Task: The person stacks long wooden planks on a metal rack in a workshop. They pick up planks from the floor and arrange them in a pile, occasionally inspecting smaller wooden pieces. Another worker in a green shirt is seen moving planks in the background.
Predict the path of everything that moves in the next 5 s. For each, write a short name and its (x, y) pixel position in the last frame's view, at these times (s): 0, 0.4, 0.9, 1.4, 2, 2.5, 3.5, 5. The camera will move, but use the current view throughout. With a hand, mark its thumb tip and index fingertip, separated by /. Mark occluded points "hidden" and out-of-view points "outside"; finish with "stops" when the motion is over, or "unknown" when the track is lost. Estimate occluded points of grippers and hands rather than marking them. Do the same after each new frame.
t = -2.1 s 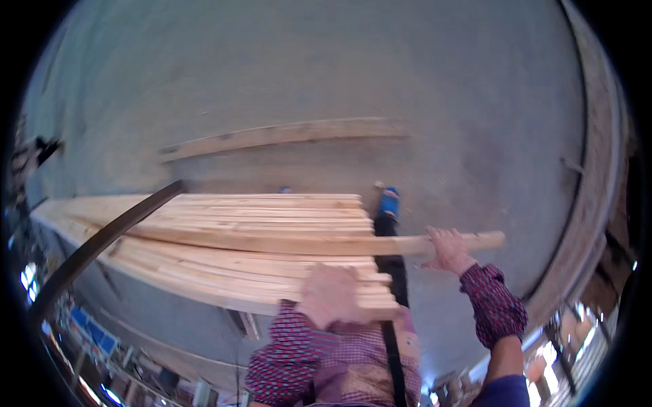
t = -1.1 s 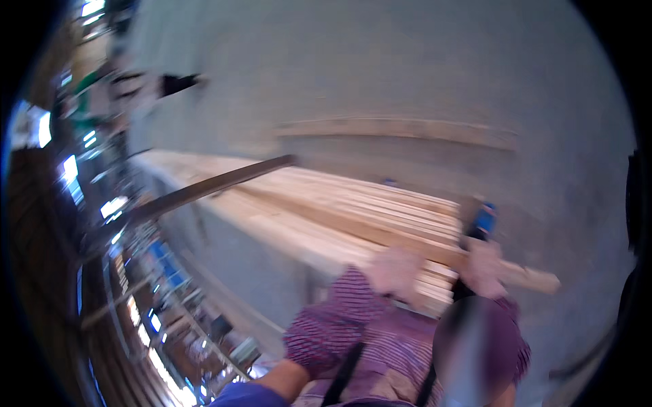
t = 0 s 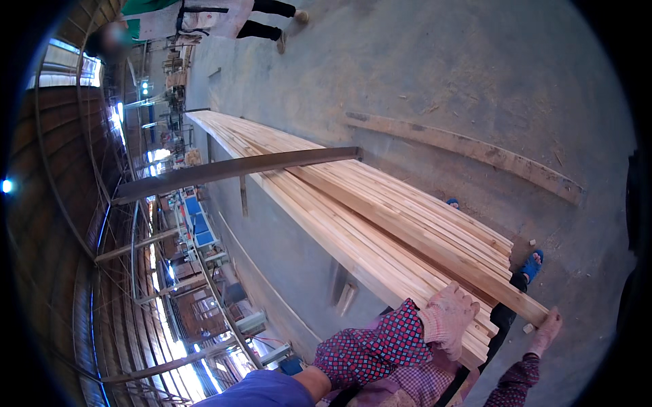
single pale wooden plank: (407, 230) (377, 213) (385, 219) (387, 225) (393, 224) (363, 216) hidden (408, 235)
bunch of long pale wooden planks: (316, 216) (311, 214) (328, 215) (343, 226) (345, 220) (304, 207) (291, 203) (373, 237)
left hand: (449, 351)/(469, 305) (451, 353)/(471, 304) (457, 351)/(467, 309) (452, 344)/(466, 298) (464, 325)/(472, 283) (473, 320)/(476, 287) (479, 313)/(483, 277) (456, 346)/(473, 296)
right hand: (556, 308)/(552, 310) (505, 293)/(512, 285) (504, 300)/(503, 295) (493, 299)/(491, 290) (495, 311)/(496, 299) (499, 317)/(501, 306) (503, 331)/(512, 323) (500, 296)/(506, 287)

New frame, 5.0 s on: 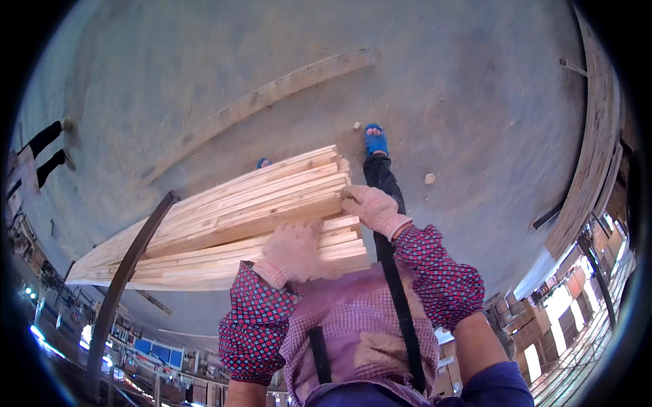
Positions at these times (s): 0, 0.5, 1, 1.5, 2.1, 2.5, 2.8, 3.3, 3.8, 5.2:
single pale wooden plank: (234, 228) (229, 233) (257, 220) (267, 212) (292, 202) (334, 186) (345, 185) (374, 137) (341, 116) (309, 99)
bunch of long pale wooden planks: (188, 269) (178, 265) (181, 261) (168, 269) (155, 280) (158, 277) (159, 275) (163, 269) (168, 276) (151, 284)
left hand: (338, 274)/(315, 224) (338, 273)/(315, 223) (332, 267)/(311, 219) (341, 250)/(313, 225) (336, 244)/(317, 213) (337, 244)/(317, 212) (333, 243)/(316, 210) (331, 246)/(313, 215) (325, 244)/(314, 214) (328, 240)/(307, 218)
right hand: (344, 198)/(346, 185) (336, 213)/(341, 199) (384, 182)/(385, 176) (365, 191)/(359, 175) (374, 197)/(366, 177) (442, 175)/(437, 158) (374, 189)/(366, 175) (516, 131)/(513, 121) (382, 122)/(377, 111) (348, 216)/(345, 199)

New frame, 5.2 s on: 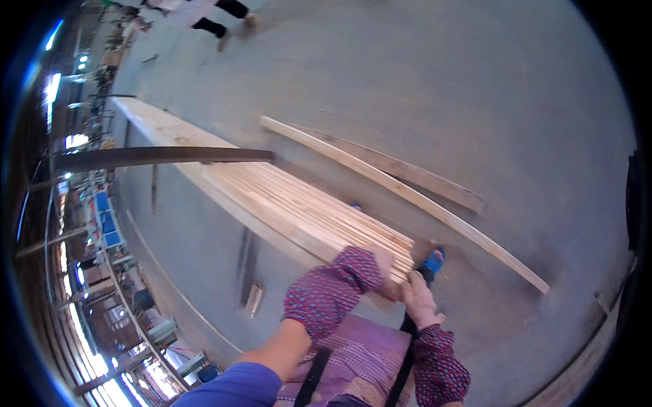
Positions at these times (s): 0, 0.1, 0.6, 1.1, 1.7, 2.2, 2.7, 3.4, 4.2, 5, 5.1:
bunch of long pale wooden planks: (229, 188) (241, 187) (280, 213) (277, 208) (265, 206) (272, 216) (234, 202) (234, 198) (251, 199) (276, 205) (277, 207)
left hand: (385, 287)/(380, 264) (387, 288)/(380, 264) (380, 287)/(378, 251) (378, 285)/(376, 248) (391, 291)/(387, 258) (395, 295)/(387, 261) (397, 296)/(386, 266) (405, 292)/(398, 264) (406, 293)/(397, 266) (399, 289)/(396, 258) (395, 291)/(397, 257)
right hand: (406, 284)/(409, 274) (401, 284)/(408, 273) (380, 278)/(394, 266) (377, 274)/(394, 261) (387, 280)/(406, 268) (390, 282)/(408, 271) (402, 287)/(415, 275) (411, 282)/(418, 272) (420, 280)/(426, 270) (407, 271)/(419, 261) (404, 271)/(417, 263)

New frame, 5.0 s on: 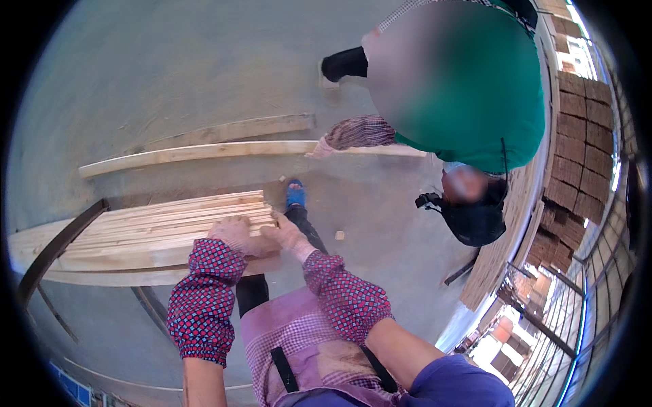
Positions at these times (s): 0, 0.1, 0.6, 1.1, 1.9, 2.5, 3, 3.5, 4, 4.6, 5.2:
bunch of long pale wooden planks: (117, 252) (119, 253) (107, 255) (102, 242) hidden hidden hidden hidden hidden hidden hidden
left hand: (264, 250)/(244, 225) (262, 254)/(244, 224) (261, 253)/(243, 224) (250, 232)/(227, 201) (233, 218)/(228, 214) (151, 252)/(165, 253) (184, 279)/(188, 276) (192, 278)/(200, 266) (223, 335)/(226, 325) (216, 351)/(220, 344) (212, 382)/(215, 376)
right hand: (261, 229)/(270, 213) (259, 231)/(270, 216) (281, 231)/(291, 221) (295, 212)/(295, 211) (277, 60)/(274, 56) (89, 164)/(96, 163) (127, 172)/(129, 168) (98, 260)/(100, 255) (143, 334)/(140, 321) (150, 352)/(146, 345) (152, 369)/(148, 360)

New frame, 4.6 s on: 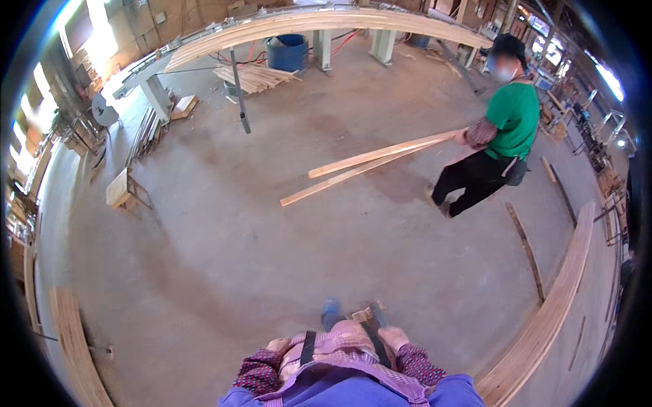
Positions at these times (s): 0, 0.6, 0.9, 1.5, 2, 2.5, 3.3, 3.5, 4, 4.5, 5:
left hand: (294, 343)/(291, 341) (302, 270)/(299, 274) (299, 227)/(296, 232) (322, 205)/(319, 208) (361, 167)/(357, 170) (429, 141)/(425, 144) (471, 140)/(468, 141) (489, 143)/(486, 144) (513, 157)/(510, 158) (527, 160)/(524, 161) (544, 155)/(541, 156)
right hand: (382, 336)/(386, 336) (393, 285)/(395, 292) (389, 262)/(391, 267) (411, 224)/(410, 225) (443, 186)/(442, 193) (457, 189)/(454, 196) (513, 168)/(511, 175) (517, 176)/(514, 183) (526, 194)/(524, 200) (559, 188)/(559, 191) (554, 186)/(553, 190)

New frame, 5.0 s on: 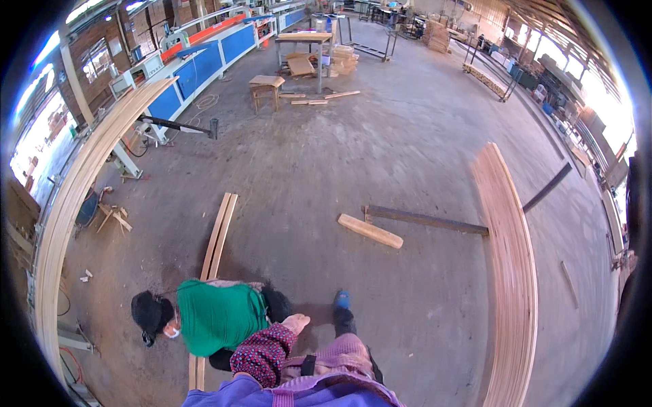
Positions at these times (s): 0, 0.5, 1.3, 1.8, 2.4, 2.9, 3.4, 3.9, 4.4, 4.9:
left hand: (308, 324)/(306, 322) (287, 286)/(286, 289) (289, 171)/(287, 175) (294, 143)/(294, 146) (299, 101)/(298, 106) (303, 98)/(301, 103) (303, 82)/(302, 87) (306, 80)/(303, 86) (333, 66)/(333, 70) (339, 65)/(339, 70)
right hand: (377, 393)/(379, 393) (393, 220)/(395, 222) (364, 181)/(365, 185) (346, 114)/(348, 116) (348, 112)/(351, 118) (346, 82)/(348, 84) (340, 64)/(342, 66) (330, 39)/(334, 39) (332, 38)/(332, 40) (346, 32)/(340, 34)

